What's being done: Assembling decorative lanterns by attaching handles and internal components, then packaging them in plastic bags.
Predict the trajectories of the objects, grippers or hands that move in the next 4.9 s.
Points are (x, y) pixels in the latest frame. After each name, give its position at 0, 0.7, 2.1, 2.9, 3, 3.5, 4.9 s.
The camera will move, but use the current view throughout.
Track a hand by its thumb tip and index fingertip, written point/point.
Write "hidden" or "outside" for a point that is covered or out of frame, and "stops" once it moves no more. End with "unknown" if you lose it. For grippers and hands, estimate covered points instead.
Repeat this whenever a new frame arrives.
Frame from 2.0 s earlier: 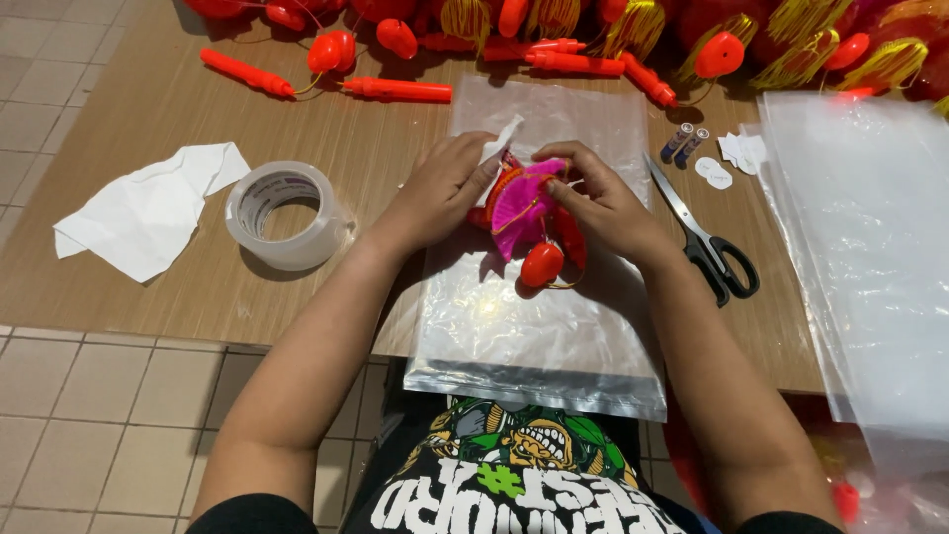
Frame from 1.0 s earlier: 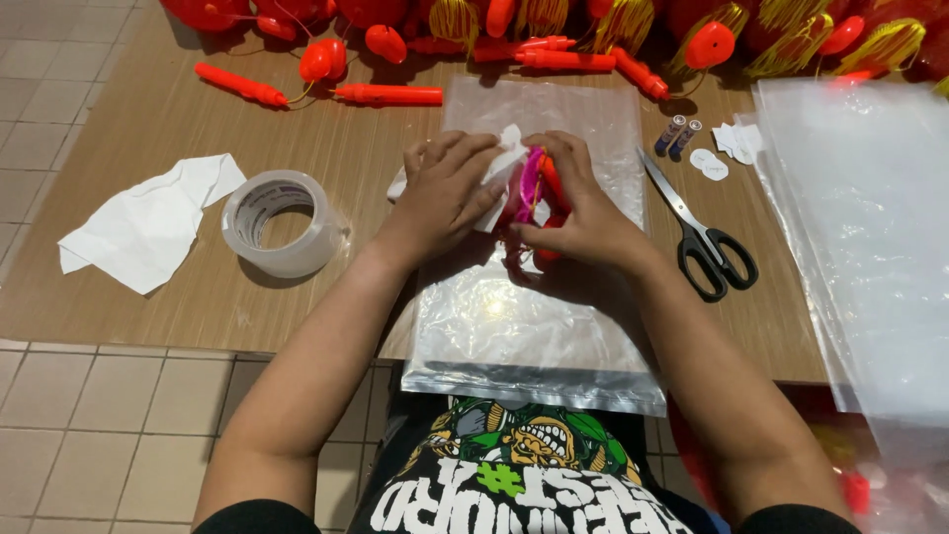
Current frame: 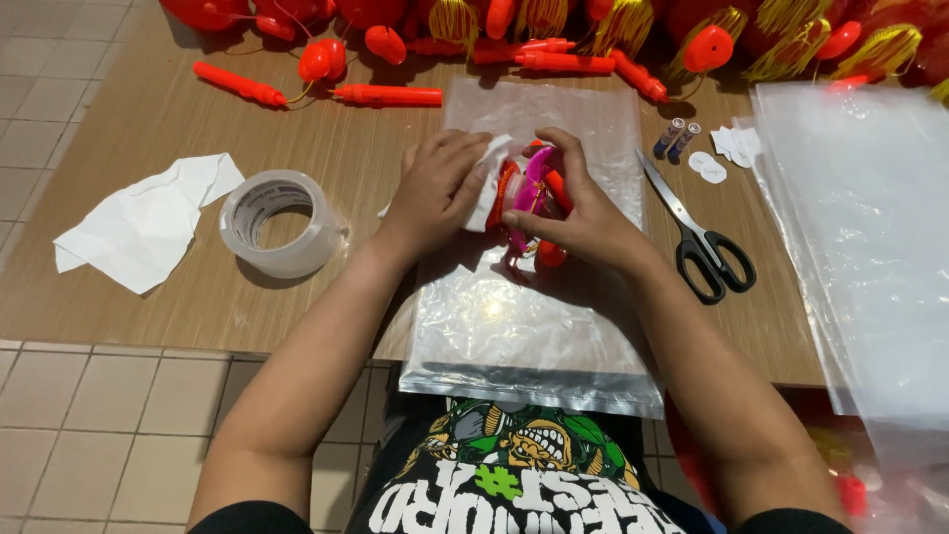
crumpled white tissue: (480, 178) (475, 184) (462, 167) (461, 164) (464, 169) (459, 185) (465, 203)
left hand: (485, 167)/(498, 147) (496, 185)/(497, 173) (479, 164)/(470, 144) (472, 155)/(466, 145) (467, 154)/(465, 148) (469, 161)/(467, 143) (488, 183)/(487, 162)
right hand: (508, 226)/(538, 135) (492, 238)/(512, 155) (482, 240)/(520, 145) (482, 247)/(507, 157) (491, 232)/(520, 146) (499, 236)/(511, 151) (494, 230)/(528, 139)

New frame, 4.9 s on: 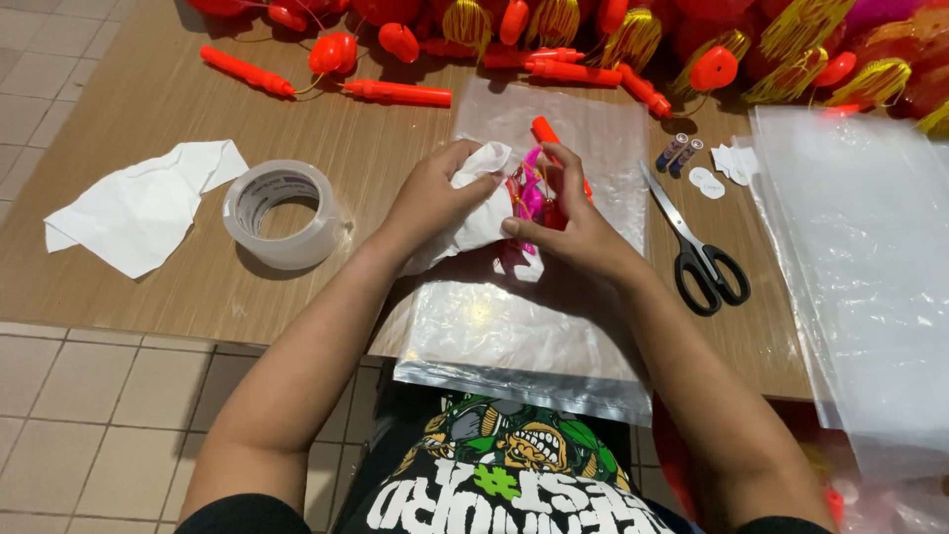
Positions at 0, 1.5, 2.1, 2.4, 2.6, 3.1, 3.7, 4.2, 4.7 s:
red lantern with pink top, gold tassel and handle: (522, 193) (595, 167) (570, 177) (548, 181) (546, 177) (546, 173) (623, 120) (595, 123) (638, 100)
crumpled white tissue: (474, 205) (472, 173) (505, 192) (491, 164) (484, 155) (480, 155) (409, 109) (424, 161) (424, 161)
left hand: (499, 186)/(498, 165) (453, 171)/(453, 167) (500, 190)/(503, 170) (482, 167)/(493, 159) (476, 171)/(486, 163) (476, 172)/(480, 167) (386, 130)/(408, 96) (527, 247)/(549, 196) (533, 257)/(549, 239)
right hand: (503, 233)/(540, 145) (663, 144)/(605, 114) (621, 151)/(569, 144) (599, 160)/(567, 155) (600, 156)/(569, 151) (597, 150)/(568, 144) (682, 111)/(634, 97) (666, 121)/(610, 95) (708, 112)/(616, 80)

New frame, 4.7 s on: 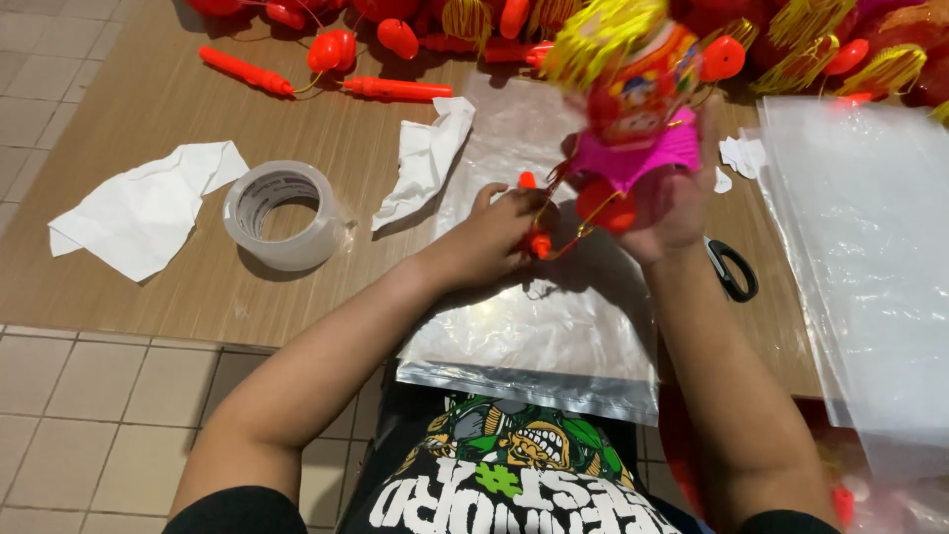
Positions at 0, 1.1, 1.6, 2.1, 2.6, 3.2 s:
red lantern with pink top, gold tassel and handle: (641, 96) (548, 218) (535, 223) (572, 205) (611, 179) (622, 159)
crumpled white tissue: (424, 160) (424, 160) (424, 160) (424, 160) (424, 160) (353, 147)
left hand: (536, 256)/(552, 237) (510, 175)/(523, 158) (526, 193)/(523, 141) (515, 191)/(509, 114) (524, 191)/(527, 135) (474, 173)/(447, 135)
right hand: (713, 107)/(618, 76) (583, 171)/(565, 144) (542, 190)/(556, 157) (617, 163)/(542, 144) (659, 128)/(575, 135) (664, 105)/(610, 112)

